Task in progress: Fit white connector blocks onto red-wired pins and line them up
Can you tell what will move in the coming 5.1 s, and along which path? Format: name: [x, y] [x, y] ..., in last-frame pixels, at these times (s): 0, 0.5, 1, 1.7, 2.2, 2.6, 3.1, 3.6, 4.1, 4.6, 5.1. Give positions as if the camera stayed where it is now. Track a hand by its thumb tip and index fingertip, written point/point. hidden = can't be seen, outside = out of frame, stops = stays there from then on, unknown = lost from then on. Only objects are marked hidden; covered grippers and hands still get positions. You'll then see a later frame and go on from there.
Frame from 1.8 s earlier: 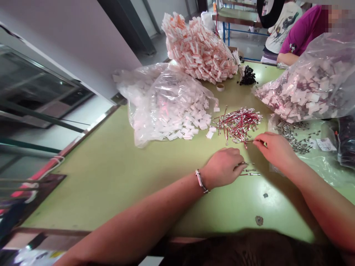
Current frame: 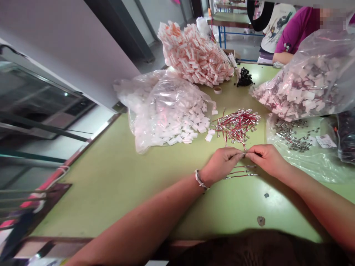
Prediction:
red wire with metal ends: [242, 154] [237, 155] [238, 162] [238, 162] [238, 162] [238, 162] hidden hidden hidden hidden hidden
red wire with metal ends: hidden hidden [221, 138] [220, 138] [241, 148] [242, 150] [244, 161] [244, 157] [231, 163] [231, 163] hidden
red wire with metal ends: hidden hidden hidden hidden hidden hidden hidden hidden hidden [226, 118] [242, 147]
left hand: [241, 154]/[243, 161] [234, 145]/[236, 148] [218, 143]/[217, 147] [216, 140]/[217, 143] [241, 150]/[245, 150] [242, 150]/[244, 156] [241, 160]/[242, 162] [245, 156]/[244, 162] [232, 130]/[226, 134] [228, 116]/[229, 122] [246, 148]/[247, 150]
right hand: [247, 154]/[248, 161] [247, 158]/[250, 165] [269, 137]/[269, 143] [285, 129]/[282, 131] [251, 148]/[246, 148] [249, 153]/[245, 155] [249, 164]/[256, 171] [247, 159]/[251, 167] [261, 141]/[261, 146] [281, 133]/[281, 136] [253, 150]/[251, 154]

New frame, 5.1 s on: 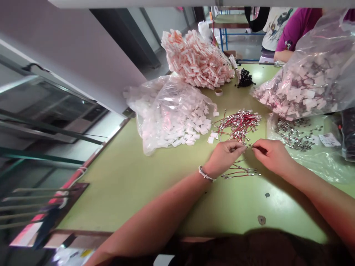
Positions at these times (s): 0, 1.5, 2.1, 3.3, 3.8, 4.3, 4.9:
red wire with metal ends: [242, 148] [232, 163] [232, 163] hidden hidden hidden hidden
red wire with metal ends: hidden [224, 128] [229, 141] [239, 145] [234, 166] hidden hidden
red wire with metal ends: hidden hidden hidden hidden [230, 132] [244, 151] [247, 160]
left hand: [246, 148]/[247, 150] [224, 127]/[221, 120] [226, 139]/[225, 142] [241, 140]/[241, 140] [231, 133]/[236, 132] [246, 151]/[248, 157] [249, 157]/[248, 162]
right hand: [253, 151]/[251, 155] [284, 132]/[284, 135] [286, 131]/[286, 133] [244, 154]/[246, 157] [258, 136]/[258, 139] [250, 148]/[251, 154] [251, 154]/[255, 160]

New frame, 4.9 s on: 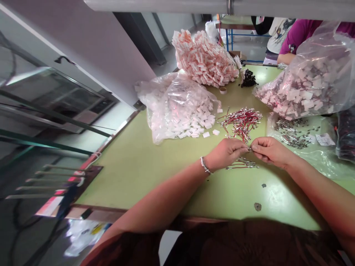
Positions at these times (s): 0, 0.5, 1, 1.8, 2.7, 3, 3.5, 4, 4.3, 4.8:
red wire with metal ends: [246, 149] [245, 151] [244, 149] [239, 163] [239, 163] [239, 163] [239, 163] [239, 163] [239, 163] hidden
red wire with metal ends: hidden hidden hidden [225, 125] [240, 138] [246, 142] [246, 142] [246, 145] [245, 148] [235, 157]
left hand: [248, 149]/[247, 154] [243, 155]/[242, 157] [246, 148]/[245, 154] [228, 127]/[224, 130] [243, 138]/[241, 146] [248, 144]/[244, 153] [248, 144]/[244, 154] [246, 148]/[244, 155] [245, 150]/[240, 156] [236, 141]/[236, 143]
right hand: [250, 145]/[253, 152] [250, 151]/[256, 158] [250, 148]/[254, 154] [263, 131]/[269, 144] [276, 128]/[277, 130] [254, 144]/[255, 140] [253, 142]/[253, 142] [250, 146]/[253, 148] [247, 149]/[249, 152] [277, 131]/[280, 132]

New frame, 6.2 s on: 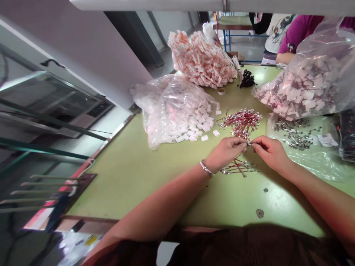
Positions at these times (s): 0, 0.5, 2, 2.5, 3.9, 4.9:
white connector block: hidden hidden hidden hidden [224, 158] [224, 193]
red wire with metal ends: [244, 144] [241, 155] hidden hidden hidden hidden
red wire with metal ends: hidden [240, 133] [245, 144] [244, 153] [236, 161] [231, 195]
left hand: [247, 146]/[249, 148] [239, 132]/[239, 132] [247, 146]/[245, 153] [242, 152]/[243, 154] [226, 159]/[228, 143] [207, 140]/[210, 134]
right hand: [253, 145]/[252, 146] [245, 155]/[246, 159] [252, 144]/[253, 149] [252, 151]/[256, 157] [243, 161]/[238, 165] [237, 191]/[238, 197]

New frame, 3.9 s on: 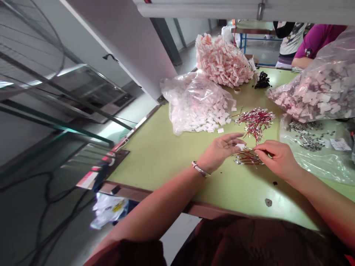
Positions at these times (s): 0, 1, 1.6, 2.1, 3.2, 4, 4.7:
white connector block: [240, 147] [233, 177] [230, 182] stops
white connector block: hidden [221, 130] [225, 135] [233, 140] [238, 145] [236, 142] [237, 181]
red wire with metal ends: [252, 149] [243, 180] [249, 189] stops
red wire with metal ends: hidden hidden [245, 143] [244, 143] [243, 147] [246, 148] [253, 188]
left hand: [242, 148]/[244, 136] [223, 132]/[226, 128] [227, 137]/[225, 120] [235, 142]/[236, 137] [240, 145]/[240, 143] [238, 142]/[239, 140] [212, 131]/[212, 128]
right hand: [257, 151]/[252, 155] [248, 179]/[248, 184] [247, 144]/[248, 149] [244, 145]/[243, 147] [243, 147]/[242, 149] [275, 114]/[275, 116] [247, 143]/[247, 146]

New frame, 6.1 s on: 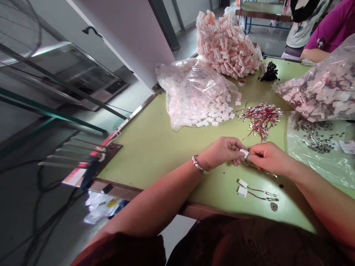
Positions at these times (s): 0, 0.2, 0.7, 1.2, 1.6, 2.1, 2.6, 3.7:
white connector block: [244, 153] [245, 169] [242, 190] stops
white connector block: hidden hidden hidden [215, 127] [220, 128] [240, 142] [246, 151] [240, 179]
red wire with metal ends: [256, 163] [259, 176] [258, 198] stops
red wire with metal ends: hidden hidden [248, 152] [254, 146] [254, 143] [251, 143] [250, 150] [256, 184]
left hand: [248, 156]/[247, 153] [247, 175]/[247, 168] [217, 125]/[221, 125] [217, 129]/[219, 126] [223, 130]/[224, 127] [239, 142]/[243, 138] [250, 153]/[247, 151] [210, 124]/[209, 122]
right hand: [249, 157]/[255, 164] [255, 161]/[258, 166] [251, 154]/[252, 158] [254, 147]/[253, 151] [255, 144]/[255, 148] [253, 145]/[250, 147] [252, 151]/[252, 156] [254, 158]/[257, 161]

